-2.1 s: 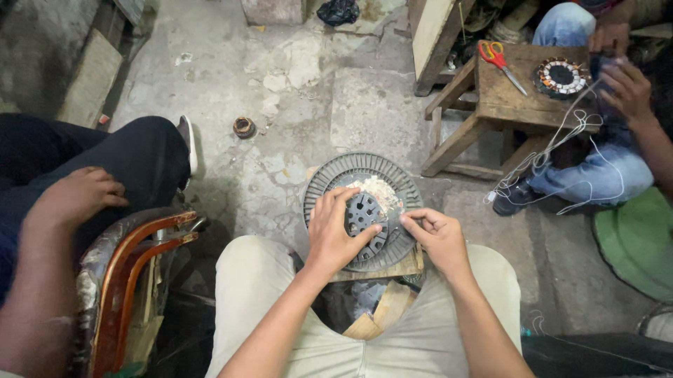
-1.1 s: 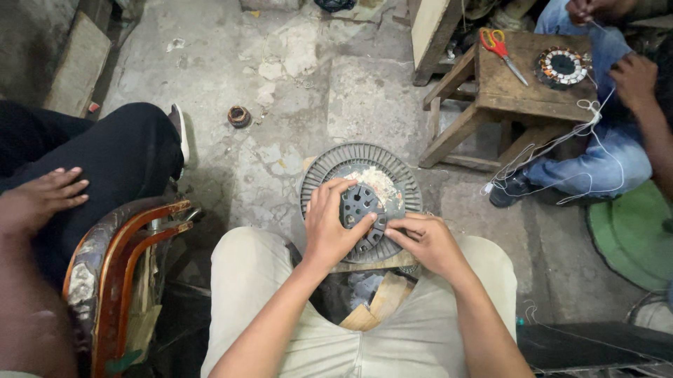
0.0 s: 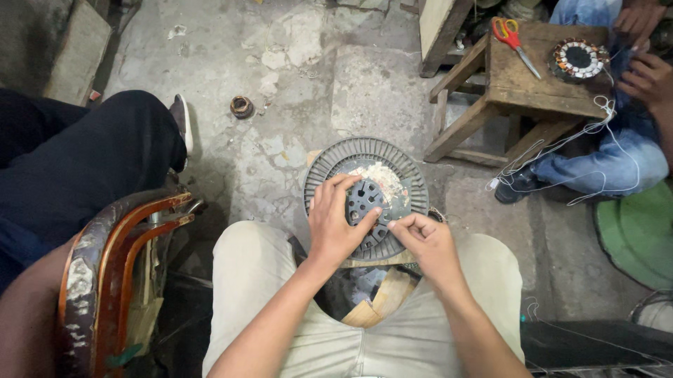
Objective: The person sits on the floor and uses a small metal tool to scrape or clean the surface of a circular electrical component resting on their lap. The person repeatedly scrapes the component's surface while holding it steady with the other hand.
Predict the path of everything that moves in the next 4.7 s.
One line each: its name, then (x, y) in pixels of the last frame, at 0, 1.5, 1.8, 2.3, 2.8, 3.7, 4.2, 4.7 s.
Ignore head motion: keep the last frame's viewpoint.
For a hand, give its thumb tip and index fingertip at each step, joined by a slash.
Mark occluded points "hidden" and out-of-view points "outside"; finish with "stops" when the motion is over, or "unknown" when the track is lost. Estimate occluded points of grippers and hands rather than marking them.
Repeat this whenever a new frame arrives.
left hand: (378, 212)/(356, 179) (378, 214)/(360, 185) (378, 215)/(360, 186) (376, 215)/(356, 185) (373, 210)/(351, 186) (374, 209)/(355, 188) (383, 225)/(364, 192) (383, 225)/(359, 194)
right hand: (392, 226)/(390, 230) (399, 215)/(400, 210) (395, 216)/(398, 210) (390, 228)/(391, 218) (394, 235)/(394, 229) (393, 222)/(376, 220) (399, 216)/(386, 218) (397, 220)/(398, 218)

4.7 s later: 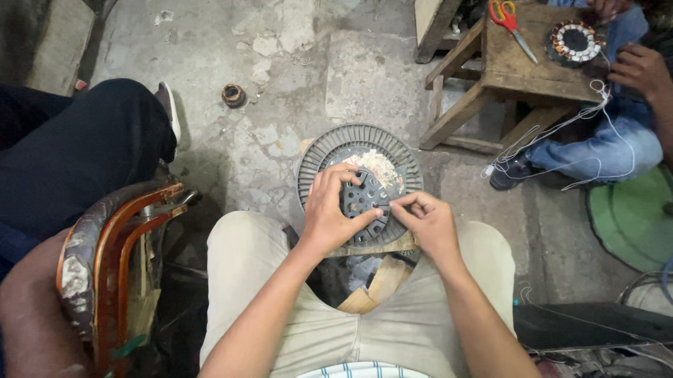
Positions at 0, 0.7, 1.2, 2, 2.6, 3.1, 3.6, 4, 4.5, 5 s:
left hand: (379, 214)/(354, 183) (373, 204)/(346, 178) (368, 198)/(348, 177) (374, 211)/(345, 180) (373, 205)/(343, 177) (368, 199)/(345, 176) (377, 208)/(349, 175) (375, 206)/(347, 177) (373, 208)/(345, 179) (371, 201)/(343, 174)
right hand: (394, 209)/(394, 207) (389, 224)/(389, 218) (382, 207)/(375, 206) (390, 212)/(392, 206) (395, 226)/(390, 219) (380, 214)/(370, 212) (395, 199)/(387, 199) (397, 201)/(398, 200) (389, 206)/(389, 199) (389, 220)/(388, 212)

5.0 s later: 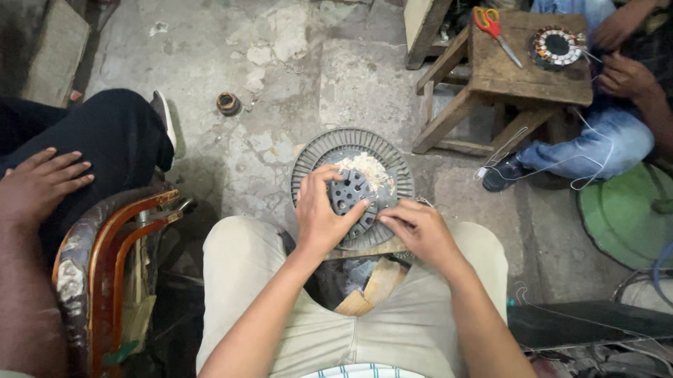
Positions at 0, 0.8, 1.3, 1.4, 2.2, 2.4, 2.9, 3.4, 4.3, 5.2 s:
left hand: (365, 204)/(337, 178) (355, 193)/(339, 179) (370, 209)/(340, 181) (368, 210)/(338, 182) (365, 208)/(334, 183) (365, 206)/(332, 181) (363, 203)/(338, 181) (367, 215)/(351, 184) (370, 224)/(325, 160) (361, 211)/(335, 176)
right hand: (383, 222)/(382, 215) (371, 209)/(363, 205) (384, 201)/(378, 206) (387, 200)/(383, 205) (378, 220)/(382, 215) (374, 230)/(374, 222) (374, 222)/(367, 217) (381, 202)/(372, 208) stops

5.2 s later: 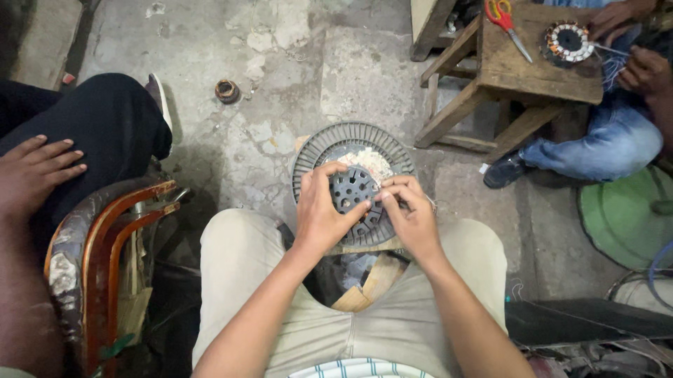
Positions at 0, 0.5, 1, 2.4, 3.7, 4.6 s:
right hand: (384, 195)/(380, 199) (394, 194)/(394, 193) (385, 213)/(391, 210) (377, 205)/(367, 199) (379, 214)/(383, 210) (383, 215)/(380, 214)

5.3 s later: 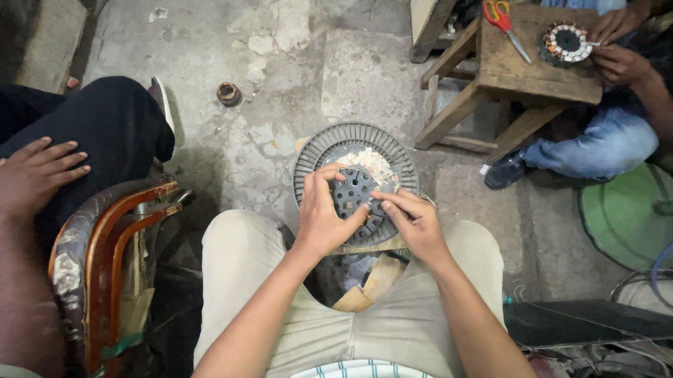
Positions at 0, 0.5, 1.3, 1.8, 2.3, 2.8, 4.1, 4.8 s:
round grey slotted metal stator core: (354, 200) (356, 197) (355, 196) (375, 204) (359, 200) stops
left hand: (368, 206)/(339, 176) (373, 207)/(342, 178) (371, 201)/(338, 175) (389, 209)/(360, 185) (373, 205)/(347, 176) (373, 202)/(343, 174) (374, 198)/(343, 175) (374, 206)/(346, 175)
right hand: (385, 203)/(376, 191) (400, 194)/(400, 193) (392, 219)/(392, 212) (403, 215)/(402, 208) (395, 201)/(388, 202) (390, 195)/(387, 195) (388, 217)/(385, 215) (399, 189)/(387, 191)

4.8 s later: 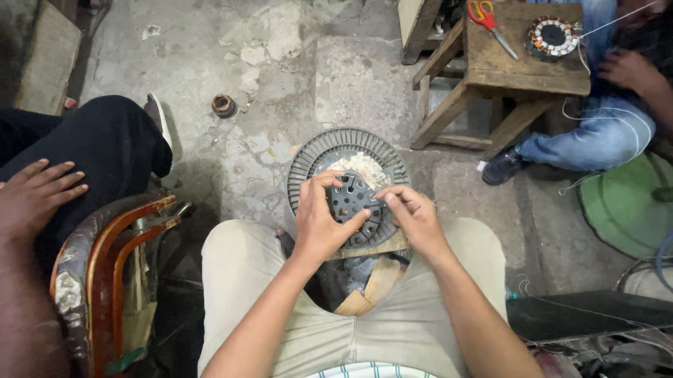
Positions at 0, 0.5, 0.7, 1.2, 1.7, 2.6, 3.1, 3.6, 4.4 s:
right hand: (391, 196)/(379, 198) (386, 210)/(387, 203) (381, 214)/(382, 204) (386, 230)/(384, 222) (374, 221)/(370, 219) (393, 206)/(391, 209) (380, 232)/(381, 228) (370, 225)/(364, 223) (387, 205)/(380, 212)

